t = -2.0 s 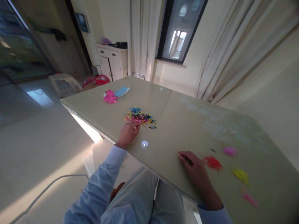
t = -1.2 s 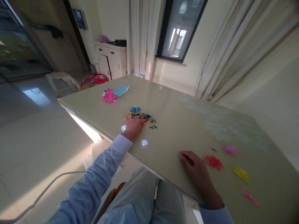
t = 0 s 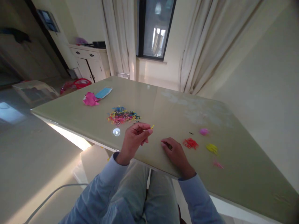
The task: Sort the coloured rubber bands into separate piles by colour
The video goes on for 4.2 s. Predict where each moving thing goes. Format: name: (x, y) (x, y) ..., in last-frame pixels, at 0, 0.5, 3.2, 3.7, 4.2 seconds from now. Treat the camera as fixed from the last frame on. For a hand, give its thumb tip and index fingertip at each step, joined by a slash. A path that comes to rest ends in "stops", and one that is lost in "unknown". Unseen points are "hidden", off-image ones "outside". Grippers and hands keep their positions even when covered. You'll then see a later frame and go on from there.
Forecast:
yellow rubber band: (153, 127) (181, 132) hidden hidden hidden
left hand: (153, 130)/(148, 128) (184, 137)/(179, 134) (211, 142)/(211, 143) (147, 140)/(146, 141) (145, 140)/(143, 144)
right hand: (163, 144)/(161, 143) (165, 145)/(161, 146) (159, 147)/(158, 146) (163, 145)/(161, 144) (142, 125)/(140, 125)

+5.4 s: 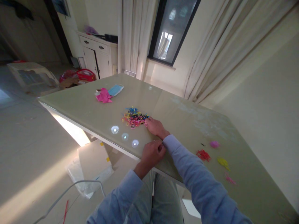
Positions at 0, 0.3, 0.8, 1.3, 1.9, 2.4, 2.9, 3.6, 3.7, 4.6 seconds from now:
yellow rubber band: hidden (149, 122) (197, 139) (234, 165) (242, 170) (227, 165) (223, 161) hidden hidden hidden
left hand: (162, 147)/(161, 150) (161, 146)/(160, 150) (162, 145)/(158, 150) (163, 145)/(157, 150) (162, 145)/(156, 149) (162, 145)/(156, 148) (163, 144)/(157, 149) (158, 138)/(152, 141) (149, 132)/(144, 135) (143, 120)/(141, 121)
right hand: (146, 123)/(145, 124) (149, 122)/(147, 124) (200, 142)/(197, 145) (237, 169)/(234, 175) (246, 173)/(241, 178) (231, 164)/(227, 164) (226, 161)/(222, 160) (184, 155)/(181, 155) stops

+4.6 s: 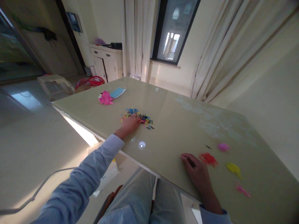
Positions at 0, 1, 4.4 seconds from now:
left hand: (141, 120)/(140, 122) (137, 123)/(138, 124) (219, 193)/(223, 194)
right hand: (183, 156)/(181, 157) (183, 157)/(180, 157) (188, 166)/(185, 164)

